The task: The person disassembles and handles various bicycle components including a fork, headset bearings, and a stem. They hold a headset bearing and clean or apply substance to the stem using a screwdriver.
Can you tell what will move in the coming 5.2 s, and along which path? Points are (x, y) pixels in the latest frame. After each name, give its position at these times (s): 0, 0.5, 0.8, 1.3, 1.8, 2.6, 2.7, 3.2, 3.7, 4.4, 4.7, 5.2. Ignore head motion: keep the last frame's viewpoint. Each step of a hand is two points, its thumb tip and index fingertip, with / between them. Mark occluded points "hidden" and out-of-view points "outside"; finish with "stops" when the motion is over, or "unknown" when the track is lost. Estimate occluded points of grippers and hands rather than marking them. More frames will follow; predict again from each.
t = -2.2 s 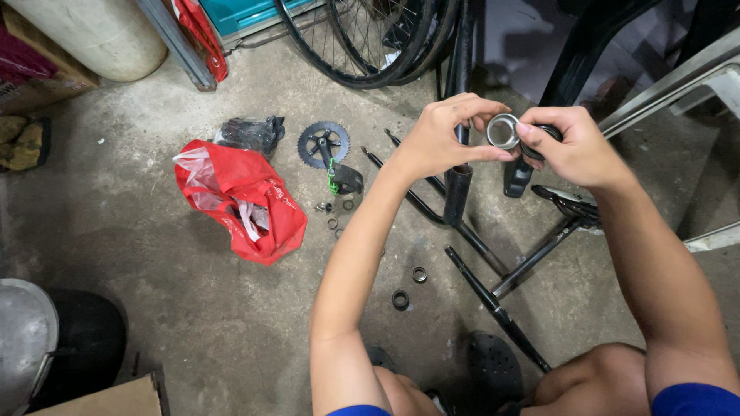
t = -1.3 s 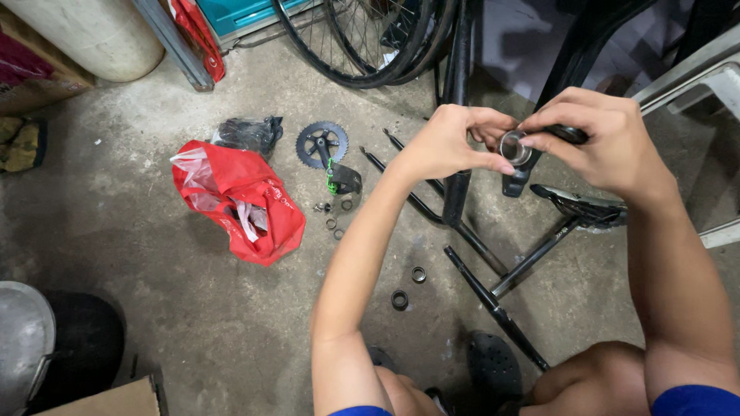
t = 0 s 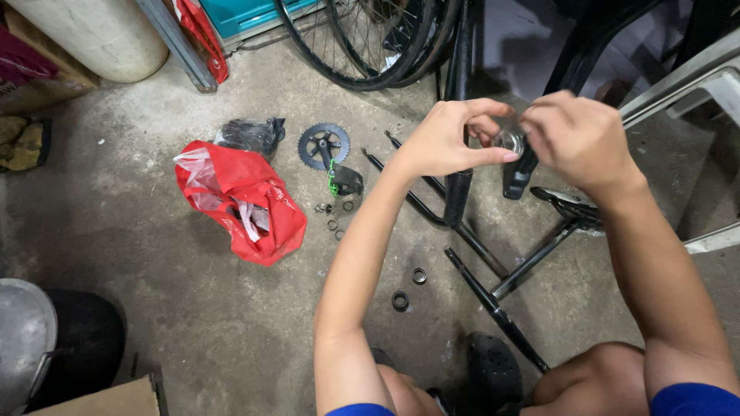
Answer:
silver headset bearing cup: (509, 143) (501, 138) (495, 130) (494, 116) (493, 95) (476, 149) (471, 159) (468, 156) (463, 159) stops
black headset bearing cup: hidden (562, 129) (559, 149) (545, 146) (531, 142) (508, 143) (500, 147) (494, 148) (482, 150) (483, 145) stops
left hand: (510, 161)/(509, 114) (500, 162)/(504, 120) (499, 154)/(500, 113) (508, 130)/(496, 99) (502, 110)/(496, 74) (474, 144)/(477, 148) (473, 149)/(473, 153) (465, 144)/(463, 150) (464, 165)/(455, 159) (459, 165)/(459, 159) (458, 166)/(462, 161) (452, 168)/(461, 157)
right hand: (525, 118)/(533, 114) (529, 128)/(535, 116) (522, 144)/(522, 128) (499, 140)/(506, 130) (504, 140)/(506, 115) (482, 165)/(474, 133) (478, 172)/(473, 135) (473, 173)/(463, 141) (468, 175)/(463, 150) (465, 174)/(463, 156) (465, 176)/(464, 157) (464, 174)/(473, 157)

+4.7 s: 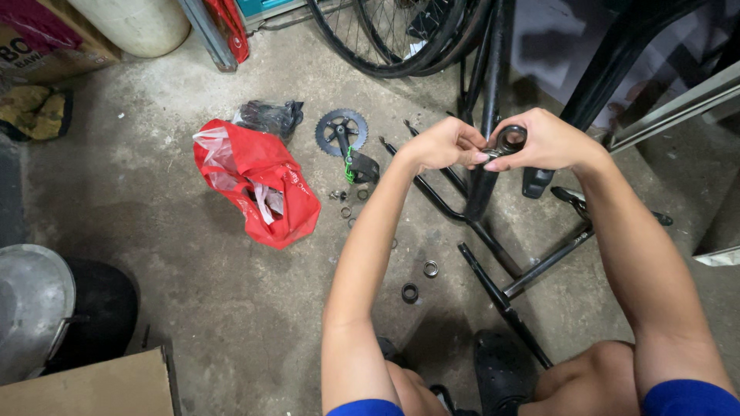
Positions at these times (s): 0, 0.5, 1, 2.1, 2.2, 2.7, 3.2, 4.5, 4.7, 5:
black headset bearing cup: (512, 139) (513, 139) (511, 141) (539, 135) (538, 136) (544, 130) outside (550, 150) (543, 149) (510, 129)
screwdriver with American flag handle: hidden hidden hidden hidden hidden hidden hidden (605, 130) (615, 129) (663, 160)
left hand: (484, 160)/(488, 155) (478, 161)/(487, 151) (485, 149)/(490, 145) (505, 170)/(480, 151) (503, 171)/(482, 150) (501, 168)/(490, 154) (514, 163)/(490, 142) (554, 177)/(550, 114) (552, 167)/(547, 117) (532, 142)/(509, 104)
right hand: (492, 170)/(492, 150) (491, 168)/(501, 151) (489, 168)/(505, 151) (516, 145)/(521, 146) (516, 145)/(521, 147) (522, 133)/(519, 137) (738, 71)/(721, 76) (624, 122)/(569, 129) (619, 126)/(574, 108) (629, 155)/(623, 141)

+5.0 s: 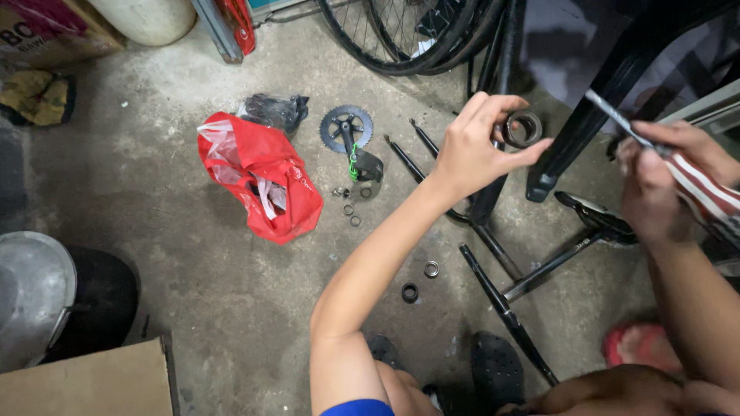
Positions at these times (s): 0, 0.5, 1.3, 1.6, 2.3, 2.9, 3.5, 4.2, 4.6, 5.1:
black headset bearing cup: (523, 128) (530, 131) (530, 134) (530, 137) (515, 164) (498, 164) (522, 164) (532, 149) (540, 152) (529, 142)
screwdriver with American flag handle: (676, 165) (630, 186) (613, 188) (605, 190) (596, 183) (562, 182) (548, 207) (552, 195) (556, 202) (543, 191)
left hand: (546, 142)/(523, 103) (557, 146)/(523, 109) (564, 143)/(515, 118) (566, 143)/(514, 117) (544, 167)/(544, 158) (537, 176)/(516, 159) (515, 132)/(531, 142) (519, 115)/(549, 132) (528, 121)/(551, 140) (516, 118)/(544, 130)
right hand: (643, 159)/(637, 145) (594, 159)/(600, 158) (586, 164)/(588, 157) (581, 173)/(580, 164) (597, 174)/(562, 171) (655, 224)/(611, 160) (536, 211)/(534, 190) (539, 197)/(540, 182) (541, 201)/(549, 184) (532, 188)/(541, 173)

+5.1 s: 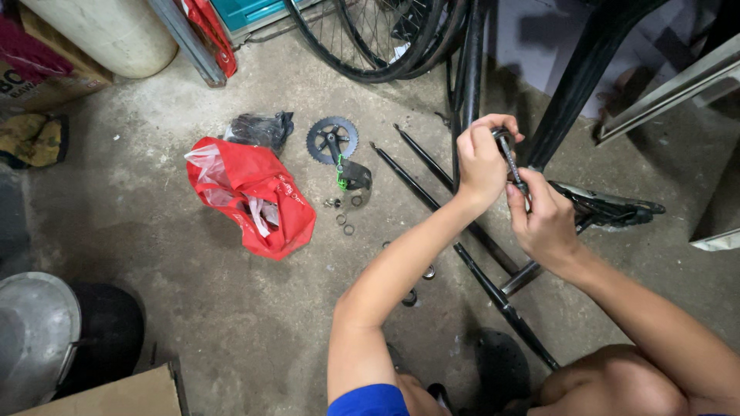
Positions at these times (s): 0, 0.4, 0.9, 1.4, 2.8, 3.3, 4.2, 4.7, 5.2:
screwdriver with American flag handle: (521, 188) (565, 178) (622, 166) (627, 157) (545, 222) (546, 207) (535, 174) (537, 185) (529, 174)
left hand: (487, 120)/(517, 128) (504, 124)/(524, 141) (529, 149)/(528, 163) (522, 148)/(516, 157) (499, 142)/(513, 109) (513, 148)/(526, 114) (494, 123)/(518, 130) (499, 133)/(511, 118) (496, 127)/(512, 122)
right hand: (511, 187)/(517, 171) (562, 192)/(561, 175) (605, 166)/(590, 156) (570, 157)/(574, 156) (540, 197)/(522, 183) (535, 187)/(526, 167) (525, 181)/(522, 163) (525, 178)/(521, 167) (520, 176)/(526, 164)

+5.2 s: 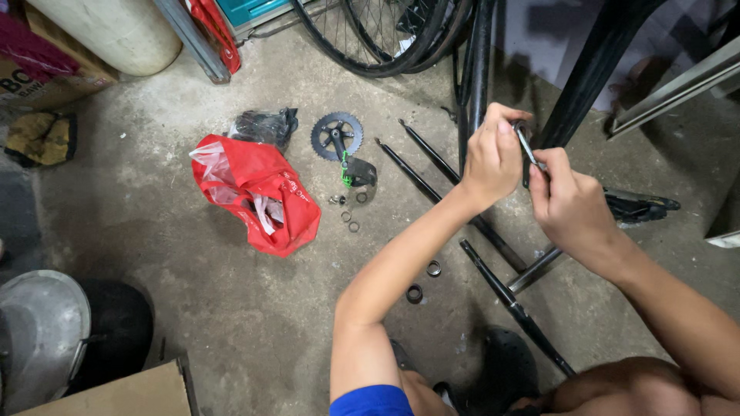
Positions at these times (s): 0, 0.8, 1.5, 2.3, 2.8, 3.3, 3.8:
black headset bearing cup: (520, 133) (534, 150) hidden hidden hidden (522, 189) (521, 189)
screwdriver with American flag handle: (540, 168) (545, 167) (566, 183) (538, 205) (553, 208) (568, 215) (610, 194)
left hand: (506, 119)/(522, 114) (518, 120)/(552, 134) (535, 130)/(552, 156) (508, 169)/(517, 193) (496, 173)/(506, 193) (511, 172)/(521, 185) (505, 159)/(530, 175)
right hand: (530, 170)/(537, 157) (541, 170)/(556, 163) (557, 185)/(560, 173) (541, 206)/(546, 200) (541, 215)/(542, 202) (566, 222)/(568, 214) (577, 196)/(583, 194)

